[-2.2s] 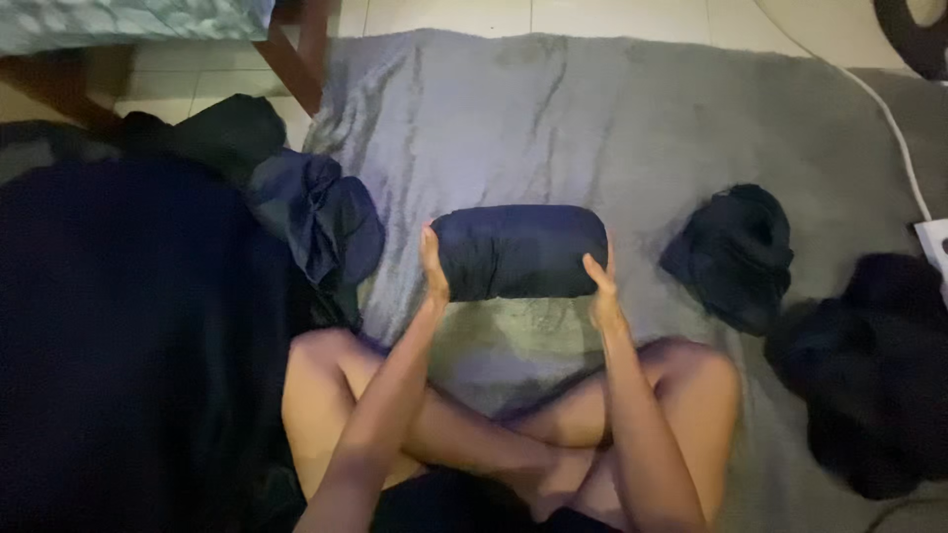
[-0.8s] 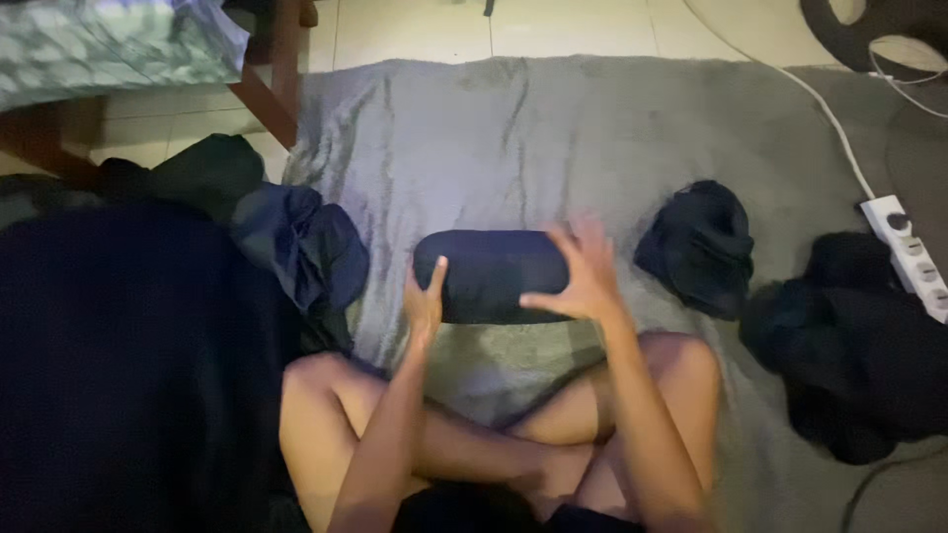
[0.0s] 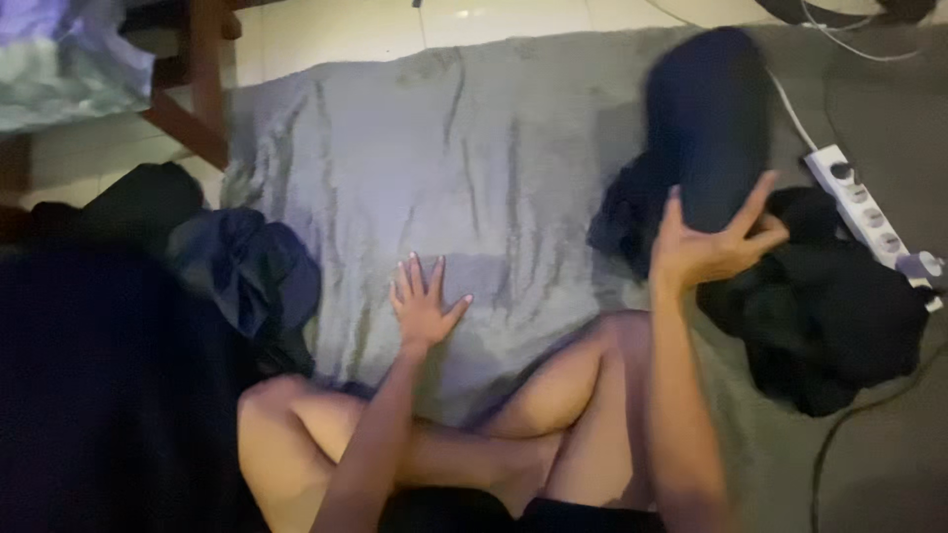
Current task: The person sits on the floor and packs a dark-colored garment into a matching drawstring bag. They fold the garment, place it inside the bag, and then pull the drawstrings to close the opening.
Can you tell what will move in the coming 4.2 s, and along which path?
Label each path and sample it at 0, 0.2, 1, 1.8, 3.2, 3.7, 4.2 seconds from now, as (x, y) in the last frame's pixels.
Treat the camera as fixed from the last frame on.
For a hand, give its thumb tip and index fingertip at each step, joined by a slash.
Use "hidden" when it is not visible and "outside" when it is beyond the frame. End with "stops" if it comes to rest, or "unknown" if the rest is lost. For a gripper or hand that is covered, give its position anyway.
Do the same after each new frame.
stuffed dark cylindrical sack: (708, 130) (794, 172) (669, 203) stops
large navy and gray garment: (126, 378) (126, 378) (126, 378) (126, 378) (331, 314) (360, 286) (388, 291)
empty dark drawstring bag: (625, 215) (625, 215) (642, 215) (602, 219) stops
left hand: (469, 299)/(441, 260) (472, 295)/(439, 259) (473, 304)/(441, 265) (263, 316)/(172, 307) (400, 350)/(352, 273) (392, 279)/(374, 241) (442, 324)/(432, 288)
right hand: (678, 195)/(777, 176) (693, 216)/(757, 189) (595, 262)/(585, 218) (469, 287)/(478, 244) (489, 256)/(529, 257) (455, 264)/(499, 237) (499, 251)/(505, 207)

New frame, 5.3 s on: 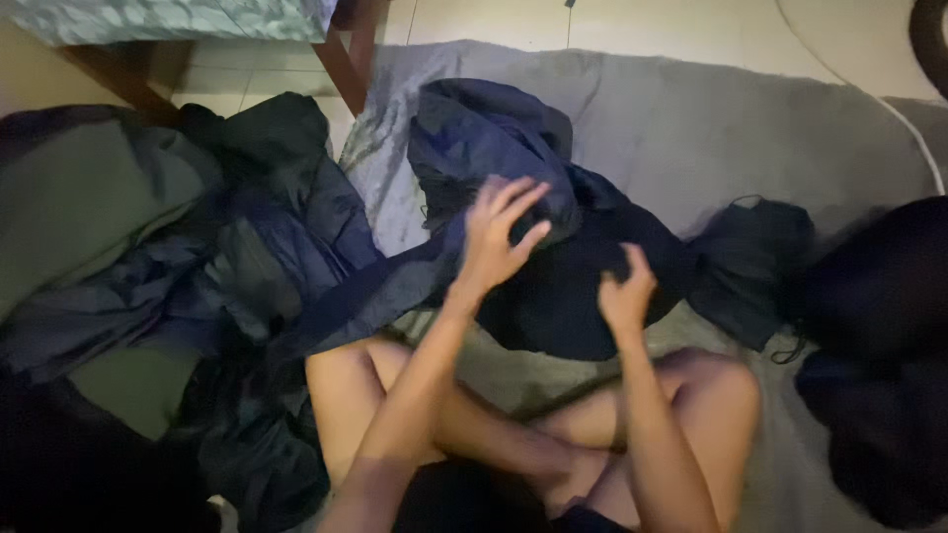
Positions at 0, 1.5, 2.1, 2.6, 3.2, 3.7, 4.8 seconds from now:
large navy and gray garment: (533, 244) (514, 246) (530, 248) (481, 257) (485, 265) (530, 263) (507, 254)
left hand: (546, 226)/(547, 188) (462, 235)/(436, 241) (595, 226)/(575, 174) (320, 227)/(305, 217) (505, 207)/(484, 146) (588, 101)/(585, 115) (515, 87)/(503, 58)
right hand: (604, 272)/(620, 239) (561, 323)/(567, 252) (615, 274)/(669, 225) (562, 321)/(578, 286) (538, 342)/(545, 310) (560, 284)/(633, 206) (547, 342)/(560, 323)

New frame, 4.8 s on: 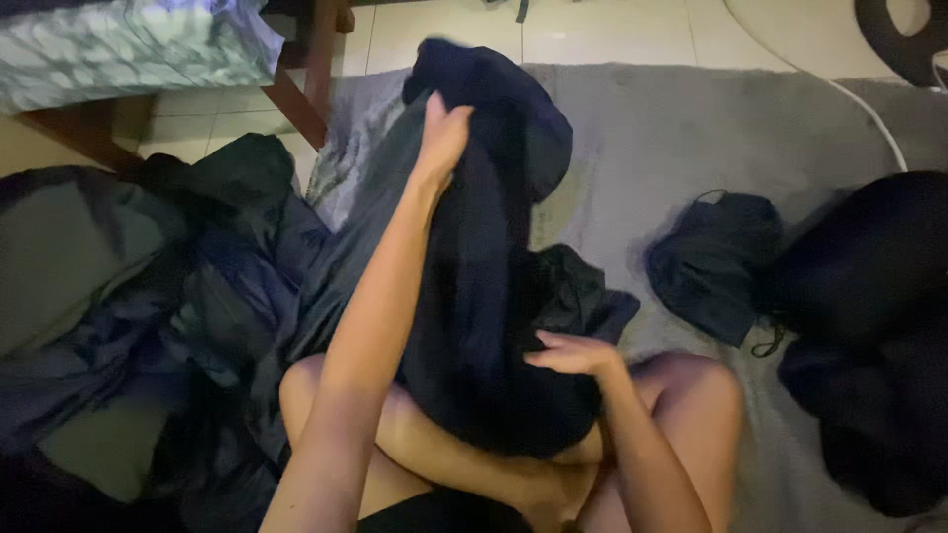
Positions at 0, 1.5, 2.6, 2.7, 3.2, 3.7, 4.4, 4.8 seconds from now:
large navy and gray garment: (474, 274) (492, 308) (497, 305) (491, 299) (487, 268) (490, 273) (536, 202) (523, 192)
left hand: (467, 108)/(453, 80) (453, 278)/(461, 248) (444, 222)/(426, 217) (450, 187)/(433, 181) (456, 249)/(415, 224) (474, 296)/(421, 252) (401, 156)/(362, 140) (478, 301)/(493, 261)
right hand: (525, 358)/(540, 336) (537, 270)/(534, 244) (573, 220)/(588, 213) (561, 223)/(571, 212) (535, 267)/(563, 227) (571, 257)/(611, 242) (593, 243)/(632, 250) (559, 272)/(594, 237)

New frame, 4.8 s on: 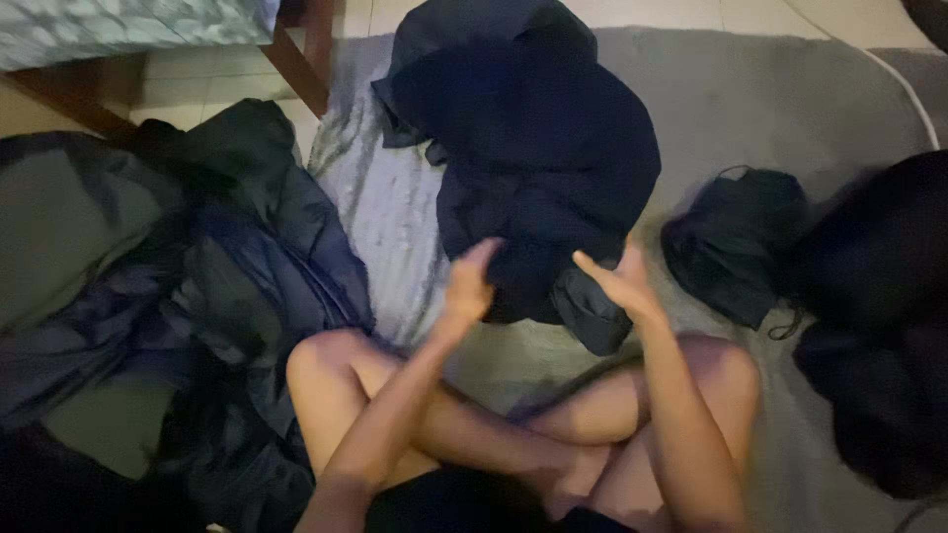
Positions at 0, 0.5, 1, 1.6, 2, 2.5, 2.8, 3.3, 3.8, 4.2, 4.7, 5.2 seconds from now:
large navy and gray garment: (533, 170) (500, 153) (492, 172) (477, 139) (485, 158) (500, 169) (469, 107) (510, 167) (490, 162) (506, 163) (513, 170) (517, 175)
left hand: (483, 283)/(500, 242) (373, 184)/(331, 163) (471, 247)/(459, 233) (392, 121)/(395, 10) (366, 98)/(344, 86) (438, 247)/(433, 210) (261, 81)/outside (464, 296)/(477, 277) (484, 310)/(492, 237) (480, 272)/(463, 234) (497, 274)/(502, 267) (486, 296)/(481, 273)
right hand: (569, 255)/(605, 219) (610, 248)/(643, 212) (508, 334)/(503, 312) (564, 146)/(578, 128) (588, 224)/(603, 148) (625, 202)/(606, 174) (692, 109)/(687, 54) (632, 309)/(649, 275) (606, 261)/(598, 240) (570, 311)/(603, 210) (570, 263)/(573, 254) (681, 225)/(701, 223)

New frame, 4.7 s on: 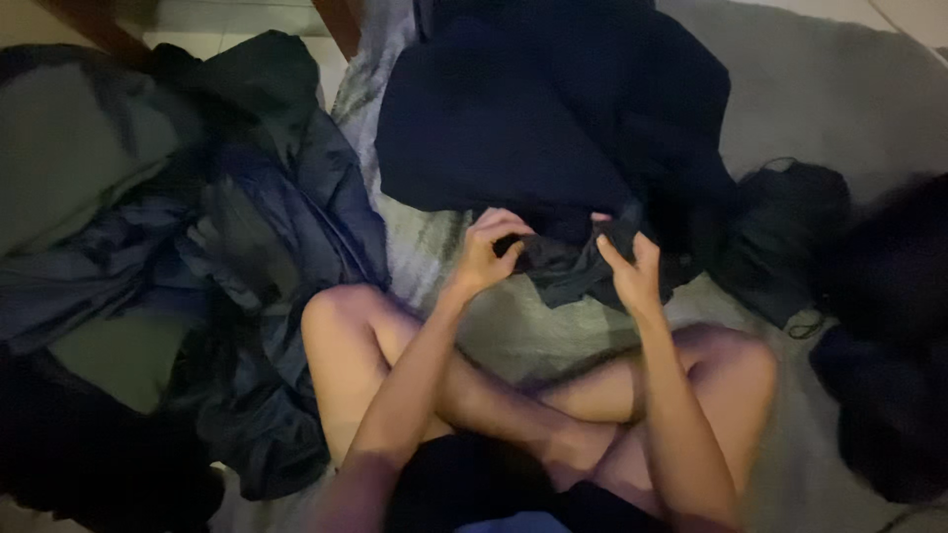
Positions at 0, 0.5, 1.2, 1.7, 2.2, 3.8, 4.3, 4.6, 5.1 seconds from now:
large navy and gray garment: (555, 133) (558, 140) (560, 138) (559, 141) (556, 135) (560, 144) (576, 149) (568, 160) (566, 153)
left hand: (525, 243)/(533, 235) (510, 264)/(508, 240) (558, 247)/(522, 188) (532, 221)/(538, 221) (473, 219)/(493, 186) (426, 117)/(421, 88) (555, 204)/(562, 186) (539, 255)/(553, 230) (546, 224)/(560, 210)
right hand: (600, 239)/(603, 230) (720, 211)/(741, 210) (657, 237)/(636, 235) (670, 220)/(694, 192) (663, 220)/(660, 211) (716, 235)/(707, 252) (648, 281)/(644, 281) (670, 231)/(658, 215) (591, 252)/(583, 217)

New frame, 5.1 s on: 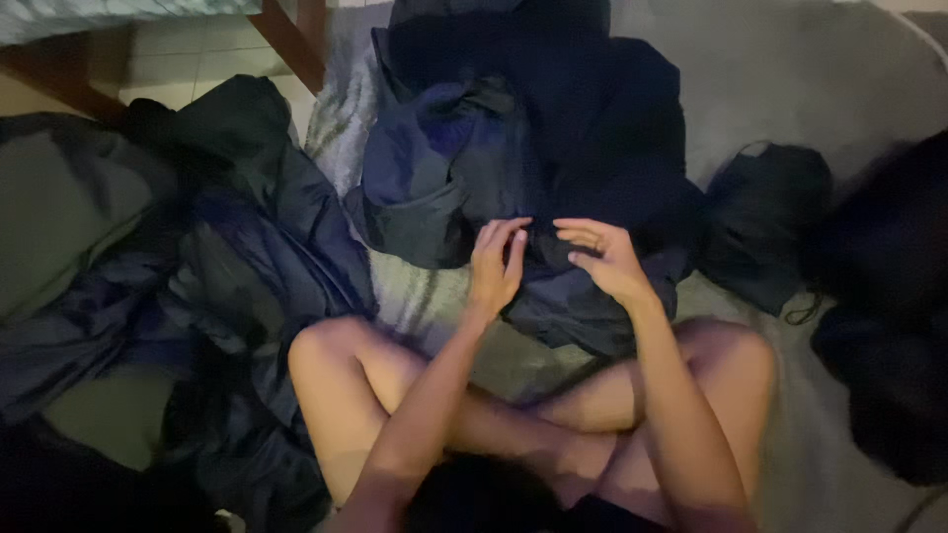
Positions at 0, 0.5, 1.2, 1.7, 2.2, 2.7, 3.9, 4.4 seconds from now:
left hand: (521, 235)/(533, 220) (542, 247)/(541, 244) (525, 234)/(530, 207) (531, 241)/(520, 204) (542, 250)/(538, 234) (527, 241)/(523, 241) (519, 247)/(516, 251) (491, 301)/(489, 292)
right hand: (571, 258)/(559, 223) (548, 254)/(558, 233) (535, 255)/(530, 232) (546, 237)/(551, 231) (553, 233)/(569, 207) (533, 248)/(551, 235) (556, 243)/(556, 249) (505, 293)/(505, 294)

